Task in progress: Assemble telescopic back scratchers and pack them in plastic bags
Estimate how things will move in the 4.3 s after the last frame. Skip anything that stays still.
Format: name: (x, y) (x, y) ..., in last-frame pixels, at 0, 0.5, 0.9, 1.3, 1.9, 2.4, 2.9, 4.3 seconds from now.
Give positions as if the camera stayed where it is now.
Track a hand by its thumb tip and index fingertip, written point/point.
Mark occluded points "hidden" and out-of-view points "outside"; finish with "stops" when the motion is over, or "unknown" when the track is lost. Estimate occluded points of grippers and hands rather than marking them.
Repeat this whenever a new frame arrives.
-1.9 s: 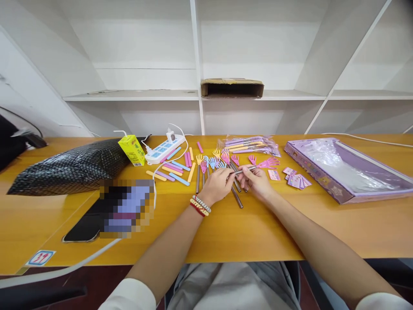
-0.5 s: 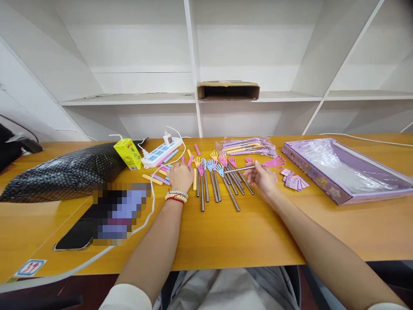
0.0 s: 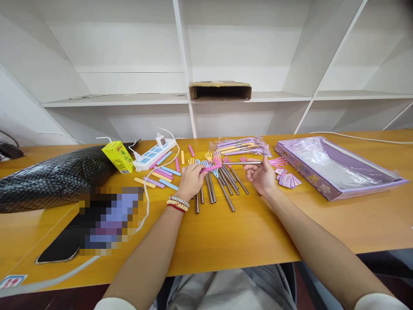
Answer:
telescopic back scratcher with pink claw: (253, 163) (251, 166) (253, 166) (252, 170) (247, 173) (242, 180) (240, 180) (230, 178)
pink handle sleeve: (208, 170) (214, 171) (215, 171) (221, 176) (213, 177) (219, 184) (217, 184) (213, 183)
left hand: (206, 172)/(207, 170) (207, 172)/(210, 170) (209, 172)/(211, 171) (216, 175)/(216, 180) (210, 176)/(208, 181) (222, 185)/(217, 188) (218, 185)/(215, 188) (221, 183)/(214, 192)
right hand: (267, 155)/(249, 161) (255, 159)/(247, 164) (257, 162)/(249, 164) (252, 165)/(246, 168) (256, 168)/(253, 168) (242, 179)/(239, 178) (243, 182)/(237, 178) (249, 175)/(237, 174)

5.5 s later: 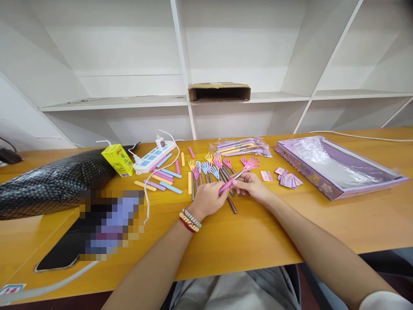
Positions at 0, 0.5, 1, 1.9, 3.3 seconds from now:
telescopic back scratcher with pink claw: (239, 175) (236, 175) (246, 170) (246, 172) (240, 161)
pink handle sleeve: (226, 185) (225, 186) (235, 184) (230, 180) (207, 166)
left hand: (229, 190)/(226, 192) (227, 189)/(222, 194) (216, 177)/(214, 179) (228, 186)/(227, 181) (202, 171)/(205, 167)
right hand: (234, 182)/(231, 181) (242, 172)/(242, 177) (247, 166)/(244, 173) (245, 171)/(239, 174) (273, 151)/(271, 158)

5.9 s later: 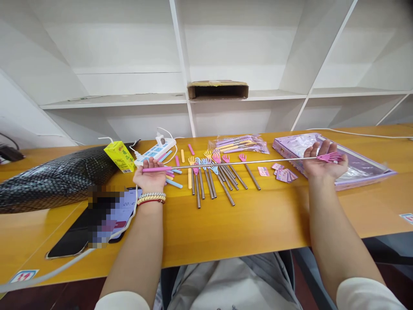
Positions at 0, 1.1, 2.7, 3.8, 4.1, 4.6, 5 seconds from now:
telescopic back scratcher with pink claw: (245, 163) (228, 170) (214, 156) (240, 161) (250, 158) (241, 171) (240, 169)
pink handle sleeve: (156, 170) (208, 173) (205, 168) (229, 174) (256, 177) (257, 186) (255, 189)
clear plastic bag: hidden hidden (330, 148) (235, 185) (238, 192) (234, 192) (224, 171)
left hand: (140, 166)/(145, 163) (198, 168)/(209, 163) (208, 166)/(208, 171) (229, 181)/(232, 177) (232, 193)/(236, 185) (225, 190)/(233, 188) (216, 175)/(222, 172)
right hand: (346, 153)/(335, 146) (251, 162)/(239, 161) (333, 150)/(335, 152) (234, 164)/(229, 170) (248, 153)/(248, 164) (234, 181)/(245, 180) (233, 174)/(240, 182)

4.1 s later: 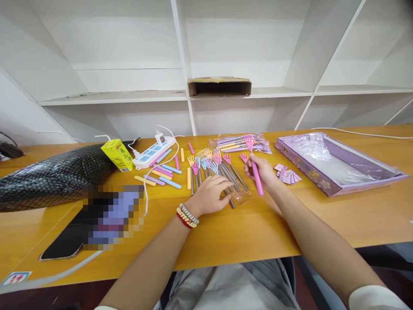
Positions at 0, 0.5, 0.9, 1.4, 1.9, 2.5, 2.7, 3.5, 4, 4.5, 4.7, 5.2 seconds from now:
telescopic back scratcher with pink claw: (252, 158) (242, 172) (241, 170) (242, 168) (235, 171) (233, 171) (233, 172) (232, 178) (209, 169) (211, 171) (211, 169) (207, 162)
pink handle sleeve: (257, 179) (259, 188) (256, 191) (245, 192) hidden hidden hidden hidden (226, 177) (230, 178) (229, 175) (219, 172)
clear plastic bag: (239, 194) (235, 193) (224, 172) (220, 165) (202, 159) (198, 162) (200, 162) (205, 165) (192, 163) (192, 164) (192, 164) (206, 161)
left hand: (232, 195)/(237, 187) (225, 192)/(234, 189) (216, 176)/(222, 173) (219, 173)/(209, 160) (209, 166)/(207, 166) (203, 163)/(201, 163) (206, 163)/(207, 164) (216, 167)/(216, 165) (188, 154)/(192, 158) (189, 156)/(194, 161) (189, 156)/(193, 160) (224, 172)/(224, 176)
right hand: (250, 153)/(250, 165) (235, 182)/(247, 181) (233, 175)/(240, 183) (230, 177)/(241, 176) (235, 171)/(241, 181) (233, 175)/(237, 177) (233, 177)/(235, 178) (229, 182)/(235, 185) (240, 187)/(231, 176) (247, 184)/(233, 174) (244, 183)/(236, 175) (231, 185)/(236, 181)

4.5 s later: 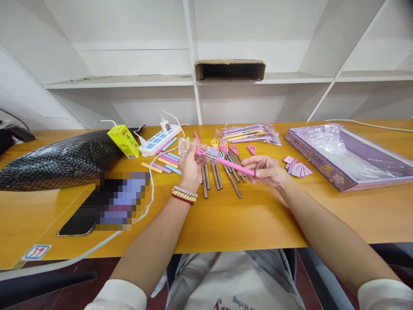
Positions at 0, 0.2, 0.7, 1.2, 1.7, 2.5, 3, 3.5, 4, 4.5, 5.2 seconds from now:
telescopic back scratcher with pink claw: (218, 159) (218, 158) (214, 150) (219, 151) (228, 151) (219, 154) (215, 147) (220, 145) (225, 146) (230, 152) (232, 152)
pink handle sleeve: (238, 168) (237, 165) (226, 161) (225, 163) (230, 162) (223, 164) (223, 160) (228, 161) (231, 162) (234, 169) (235, 170)
clear plastic bag: (199, 152) (198, 152) (213, 149) (217, 149) (227, 154) (218, 152) (212, 145) (215, 139) (222, 141) (229, 151) (231, 150)
left hand: (195, 143)/(200, 149) (195, 144)/(199, 149) (232, 162)/(231, 165) (232, 163)/(231, 171) (237, 167)/(233, 175) (230, 163)/(229, 170) (229, 162)/(228, 161) (238, 172)/(235, 163) (240, 176)/(241, 168) (239, 173)/(237, 175) (238, 173)/(234, 174)
right hand: (256, 175)/(241, 164) (253, 173)/(244, 165) (238, 175)/(243, 171) (234, 177)/(235, 168) (236, 178)/(235, 170) (233, 182)/(231, 180) (234, 173)/(239, 177) (234, 171)/(243, 176) (236, 176)/(239, 181) (236, 172)/(240, 182) (236, 173)/(242, 183)

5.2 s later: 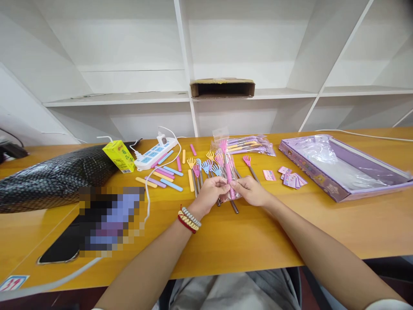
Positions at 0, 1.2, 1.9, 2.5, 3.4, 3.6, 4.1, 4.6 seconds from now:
telescopic back scratcher with pink claw: (227, 165) (231, 161) (235, 172) (239, 176) stops
pink handle sleeve: (230, 183) (224, 176) (226, 181) stops
clear plastic bag: (226, 164) (233, 158) (237, 170) (241, 175) stops
small pink label card: (269, 175) (268, 174) (266, 164) (264, 155) (260, 162) (264, 158) stops
left hand: (233, 187)/(230, 188) (228, 178)/(227, 176) (227, 182)/(226, 180) (228, 186)/(228, 184) (229, 184)/(229, 185) (228, 184)/(229, 183) stops
right hand: (231, 187)/(238, 197) (265, 175)/(265, 165) unknown

